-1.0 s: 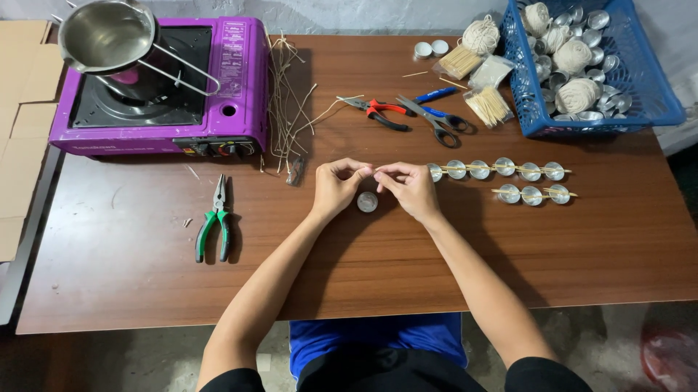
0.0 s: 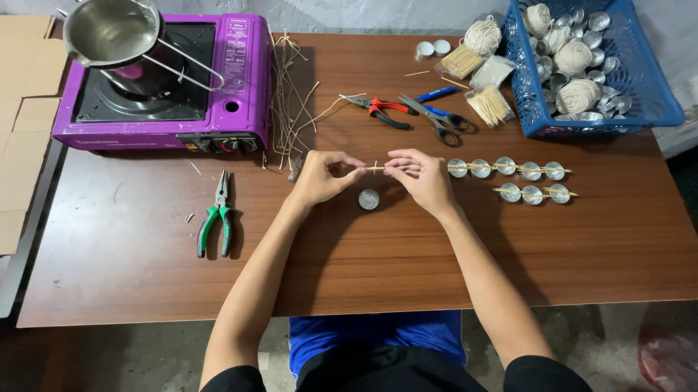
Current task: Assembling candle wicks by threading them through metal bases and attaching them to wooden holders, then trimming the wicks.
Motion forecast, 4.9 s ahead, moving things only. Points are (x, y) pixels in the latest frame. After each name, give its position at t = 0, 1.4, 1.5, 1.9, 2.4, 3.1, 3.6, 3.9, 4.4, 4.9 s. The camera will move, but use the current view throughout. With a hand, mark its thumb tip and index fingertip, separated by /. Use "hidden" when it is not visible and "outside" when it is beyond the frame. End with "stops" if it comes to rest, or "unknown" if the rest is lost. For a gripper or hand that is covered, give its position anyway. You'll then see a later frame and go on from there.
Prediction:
small metal tealight cup: (369, 199) (369, 199) (369, 199) (369, 199) (370, 200) (417, 200) (482, 194) (482, 195) (485, 193) (487, 193)
wooden stick holder with wick: (375, 168) (369, 198) (369, 198) (369, 198) (371, 198) (419, 198) (485, 192) (484, 193) (487, 191) (489, 191)
left hand: (363, 171)/(364, 163) (354, 205)/(358, 196) (355, 206)/(358, 195) (354, 207)/(357, 195) (354, 213)/(358, 190) (374, 185)/(375, 185) (381, 188)/(383, 191) (383, 192)/(384, 193) stops
right hand: (388, 170)/(389, 153) (385, 200)/(382, 183) (385, 200)/(382, 182) (386, 201)/(383, 180) (375, 214)/(373, 189) (420, 213)/(422, 192) (484, 207)/(488, 185) (483, 209)/(487, 187) (486, 210)/(489, 188) (489, 210)/(491, 187)

